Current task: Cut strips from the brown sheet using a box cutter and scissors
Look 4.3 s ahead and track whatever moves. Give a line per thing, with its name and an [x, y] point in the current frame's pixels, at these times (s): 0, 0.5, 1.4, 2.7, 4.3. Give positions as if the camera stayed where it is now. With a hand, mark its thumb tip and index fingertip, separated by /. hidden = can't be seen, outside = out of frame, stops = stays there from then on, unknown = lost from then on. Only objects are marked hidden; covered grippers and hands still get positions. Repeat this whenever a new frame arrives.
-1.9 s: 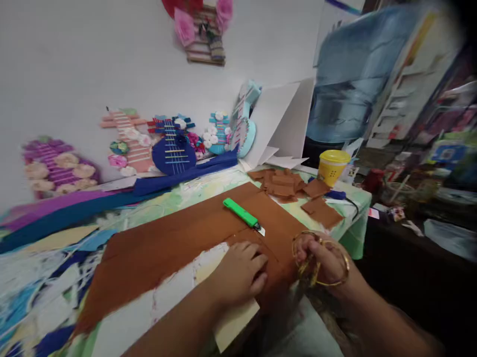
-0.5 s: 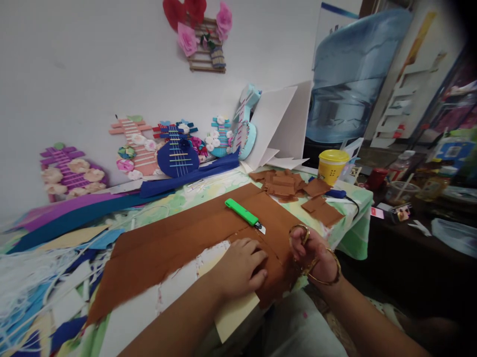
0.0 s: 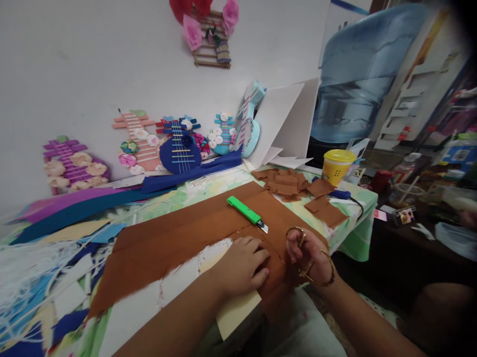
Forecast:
gold-handled scissors: [304, 265] [300, 266] [300, 271] [307, 248] [298, 210]
pale yellow card: [231, 299] [231, 299] [231, 299] [225, 314] [165, 309]
left hand: [268, 273]/[271, 260] [268, 272]/[270, 261] [268, 273]/[270, 262] [258, 297]/[250, 269] [287, 275]/[273, 230]
right hand: [312, 245]/[292, 239] [294, 245]/[285, 251] [292, 262]/[290, 264] [291, 246]/[299, 241] [200, 228]/[209, 210]

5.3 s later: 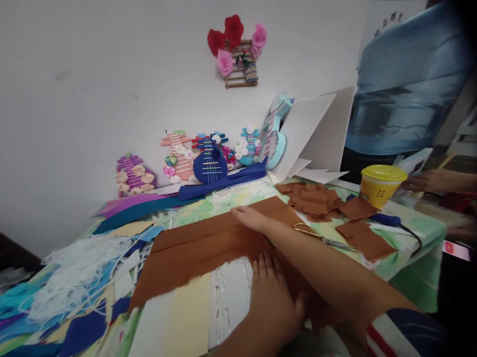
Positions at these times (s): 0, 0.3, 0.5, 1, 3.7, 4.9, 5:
gold-handled scissors: [320, 238] [320, 238] [320, 238] hidden [296, 262] [306, 246] [305, 248]
left hand: [308, 291]/[276, 256] [309, 291]/[276, 259] [308, 291]/[276, 260] [302, 291]/[277, 261] [295, 248]/[287, 247] [286, 306]/[290, 297] [283, 302]/[287, 296]
right hand: [233, 211]/[235, 210] [256, 229]/[265, 223] [256, 233]/[264, 225] [271, 232]/[277, 232] [284, 278]/[286, 270] [308, 254]/[314, 245] [309, 251]/[313, 244]

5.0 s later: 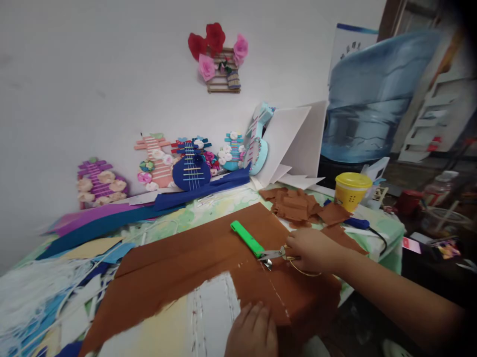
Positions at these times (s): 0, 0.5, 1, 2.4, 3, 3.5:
gold-handled scissors: [287, 256] [275, 238] [257, 231] [323, 332] [304, 312] hidden
green box cutter: [249, 241] [249, 241] [251, 227] [270, 228] stops
left hand: [265, 317]/[270, 310] [256, 315]/[267, 319] [257, 311]/[265, 317] [293, 356]/[277, 309] [282, 353]/[278, 308] outside/[279, 309]
right hand: [290, 259]/[294, 252] [268, 248]/[278, 241] [263, 235]/[264, 231] [306, 300]/outside [289, 283]/[298, 337] unknown

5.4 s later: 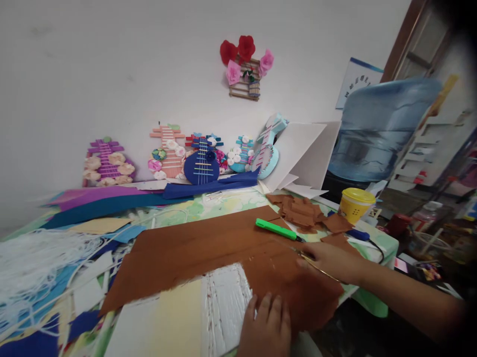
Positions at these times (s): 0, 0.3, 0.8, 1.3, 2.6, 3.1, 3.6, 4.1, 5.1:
gold-handled scissors: [313, 264] [296, 257] [297, 256] [305, 266] [298, 256] [297, 254] [296, 250] [294, 250] [293, 246]
left hand: [285, 319]/[287, 307] [277, 312]/[284, 313] [272, 309]/[283, 302] [268, 310]/[281, 303] [269, 307]/[279, 307] [272, 309]/[278, 311] [277, 314]/[277, 313] stops
right hand: [293, 262]/[308, 268] [298, 268]/[304, 257] [304, 254]/[303, 256] [291, 258]/[318, 284] [285, 251]/[309, 268] [287, 257]/[308, 263] [289, 251]/[310, 261] [286, 251]/[306, 257] [285, 253]/[306, 253]

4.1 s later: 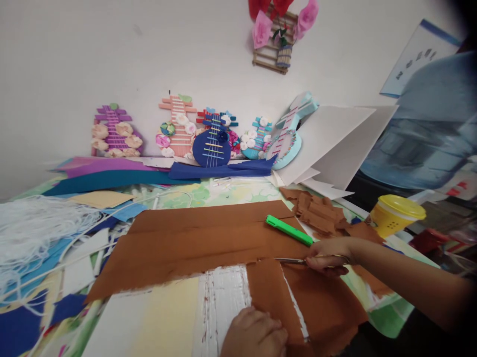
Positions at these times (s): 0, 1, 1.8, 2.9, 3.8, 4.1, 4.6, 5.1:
gold-handled scissors: [312, 262] [312, 258] [304, 257] [300, 257] [295, 258] [290, 257] [293, 256] [284, 257]
left hand: [283, 338]/[284, 334] [285, 336]/[283, 333] [283, 335]/[282, 332] [281, 333]/[281, 334] [286, 333]/[277, 336] [287, 334]/[275, 335] [287, 332]/[274, 339] [289, 336]/[278, 339]
right hand: [303, 263]/[325, 272] [301, 264]/[327, 269] [297, 264]/[318, 263] [295, 264]/[314, 268] [288, 267]/[311, 270] [283, 270]/[306, 266] [285, 266]/[307, 268] [277, 267]/[299, 269]

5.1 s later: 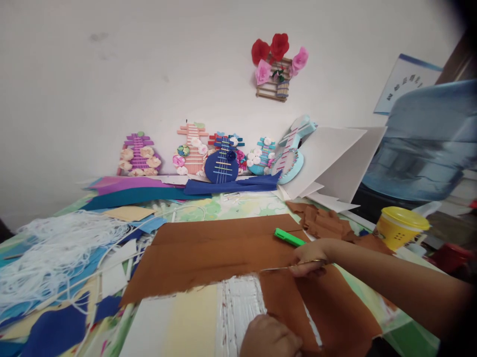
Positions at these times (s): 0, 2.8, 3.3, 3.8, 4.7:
gold-handled scissors: [294, 266] [345, 255] [285, 272] [317, 237] [311, 242]
pale yellow card: [195, 322] [193, 334] [235, 299] [277, 265] [266, 245]
small brown strip: [285, 302] [326, 236] hidden hidden hidden
left hand: [305, 346]/[294, 351] [203, 356]/[208, 320] unknown
right hand: [288, 275]/[310, 278] [342, 254]/[348, 259] [291, 276]/[293, 276] [316, 239]/[325, 243] [316, 245]/[316, 243]

